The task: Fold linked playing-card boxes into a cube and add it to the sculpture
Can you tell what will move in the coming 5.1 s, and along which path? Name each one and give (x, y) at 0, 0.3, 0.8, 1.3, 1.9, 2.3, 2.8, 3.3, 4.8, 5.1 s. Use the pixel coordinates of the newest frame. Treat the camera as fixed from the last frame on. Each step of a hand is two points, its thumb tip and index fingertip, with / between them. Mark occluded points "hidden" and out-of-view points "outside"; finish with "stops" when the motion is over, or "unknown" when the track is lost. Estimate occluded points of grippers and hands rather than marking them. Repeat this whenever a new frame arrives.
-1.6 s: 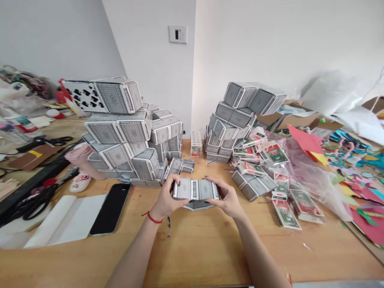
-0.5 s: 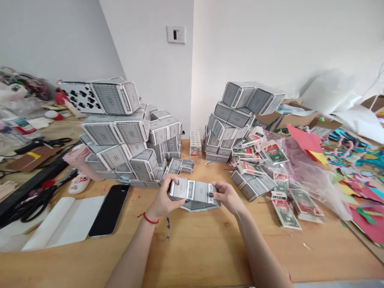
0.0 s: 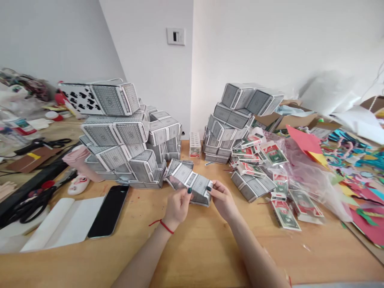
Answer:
heart-shaped ring of linked playing cards: (190, 183) (181, 192) (187, 189) (188, 190) (190, 191) (187, 194) (187, 195) stops
left hand: (190, 194)/(190, 201) (183, 180)/(187, 177) (191, 173)/(194, 172) (191, 173)/(194, 174) (194, 182)/(196, 173) (175, 170)/(181, 172) (178, 172)/(182, 174) stops
right hand: (209, 190)/(209, 188) (193, 202)/(195, 200) (195, 199)/(195, 205) (196, 196)/(195, 199) (197, 194)/(195, 197) (194, 197)/(192, 200) (195, 197)/(192, 200) (195, 197)/(192, 201) (197, 196)/(192, 197) (197, 195)/(193, 197)

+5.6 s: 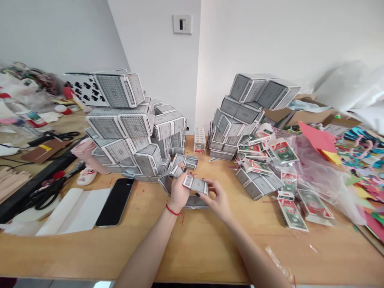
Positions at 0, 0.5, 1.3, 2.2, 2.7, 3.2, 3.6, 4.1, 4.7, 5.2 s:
heart-shaped ring of linked playing cards: (191, 189) (195, 182) (196, 182) (196, 182) (195, 181) (193, 186) (193, 186) (194, 185) (200, 185) (198, 189)
left hand: (187, 172)/(184, 167) (198, 183)/(198, 172) (198, 186)/(197, 182) (197, 185)/(196, 176) (188, 172)/(192, 166) (183, 169)/(186, 173) (184, 170)/(186, 172) (190, 173)/(193, 174) (197, 175)/(200, 172) (207, 192)/(209, 186)
right hand: (200, 195)/(203, 181) (211, 190)/(212, 173) (209, 197)/(211, 179) (206, 194)/(206, 178) (202, 195)/(204, 179) (199, 198)/(201, 183) (199, 198)/(200, 183) (200, 198)/(201, 183) (208, 198)/(212, 174) (217, 179)/(212, 177)

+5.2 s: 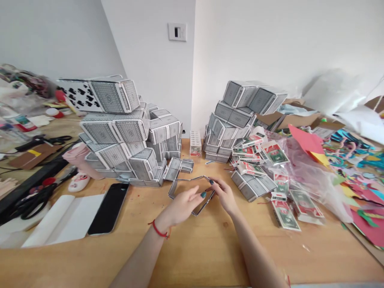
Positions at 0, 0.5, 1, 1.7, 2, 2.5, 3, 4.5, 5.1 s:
heart-shaped ring of linked playing cards: (193, 193) (196, 196) (198, 203) (197, 210) (196, 204) (196, 204) (198, 206) stops
folded strip of playing cards: hidden hidden hidden hidden hidden hidden hidden (208, 180) (201, 187)
left hand: (202, 195)/(204, 190) (176, 180)/(179, 175) (182, 184)/(189, 183) (182, 184)/(194, 191) (176, 184)/(189, 182) (174, 184)/(188, 186) (177, 184)/(189, 189) (180, 183)/(189, 188) (181, 183)/(190, 189)
right hand: (212, 182)/(208, 180) (216, 181)/(207, 176) (213, 181)/(204, 182) (210, 186)/(199, 192) (214, 184)/(204, 182) (216, 182)/(202, 183) (200, 172)/(196, 173) (218, 190)/(219, 195) (214, 184)/(202, 184)

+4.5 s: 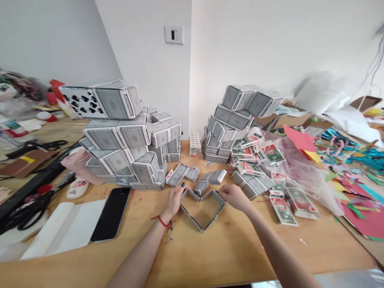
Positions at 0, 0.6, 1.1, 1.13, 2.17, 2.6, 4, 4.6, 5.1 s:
heart-shaped ring of linked playing cards: (202, 209) (202, 209) (202, 211) (202, 211) (202, 206) (202, 194) (197, 186) (194, 180) (193, 176)
folded strip of playing cards: (210, 181) (203, 189) (206, 190) (206, 190) (215, 169) (220, 167) (197, 170) stops
left hand: (183, 185)/(192, 190) (184, 185)/(193, 190) (184, 185)/(192, 192) (184, 185)/(192, 192) (177, 183)/(189, 187) (179, 173)/(192, 175) (176, 154)/(194, 161) (175, 157)/(190, 156) (173, 153)/(190, 157)
right hand: (220, 191)/(221, 195) (216, 185)/(204, 185) (217, 187)/(207, 193) (217, 187)/(208, 194) (223, 182)/(216, 167) (227, 181)/(224, 166) (197, 181)/(198, 166) (194, 178)/(194, 157) (194, 179)/(197, 163)

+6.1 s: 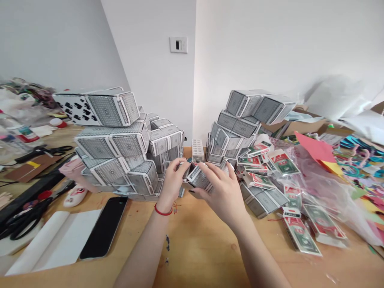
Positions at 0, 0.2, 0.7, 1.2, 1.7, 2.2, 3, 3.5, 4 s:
heart-shaped ring of linked playing cards: (195, 186) (195, 190) (196, 191) (203, 202) (207, 193) (195, 179) (196, 167) (204, 187) (205, 193)
folded strip of playing cards: (201, 176) (200, 177) (203, 177) (204, 179) (207, 172) (192, 162) (206, 156) (214, 177) (215, 183)
left hand: (188, 162)/(190, 166) (189, 163)/(190, 165) (189, 164)/(189, 161) (198, 172)/(195, 156) (205, 176)/(205, 171) (195, 167)/(191, 160) (187, 159)/(184, 154) (184, 175)/(187, 175) (185, 178)/(188, 178)
right hand: (197, 186)/(197, 165) (196, 189)/(193, 170) (198, 188)/(201, 165) (206, 182)/(210, 164) (211, 175)/(216, 160) (216, 169)/(219, 167) (206, 169)/(209, 171) (205, 194)/(210, 204) (202, 202)/(208, 213)

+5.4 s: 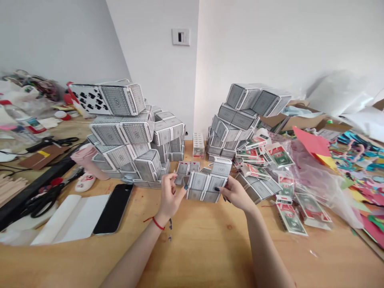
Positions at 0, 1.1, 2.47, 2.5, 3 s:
heart-shaped ring of linked playing cards: (204, 186) (215, 189) (206, 185) stops
folded strip of playing cards: (220, 168) (235, 174) (219, 172) stops
left hand: (184, 188)/(180, 179) (189, 190)/(193, 178) (193, 186)/(190, 188) stops
right hand: (216, 188)/(217, 184) (229, 194)/(229, 189) (219, 189)/(219, 184) stops

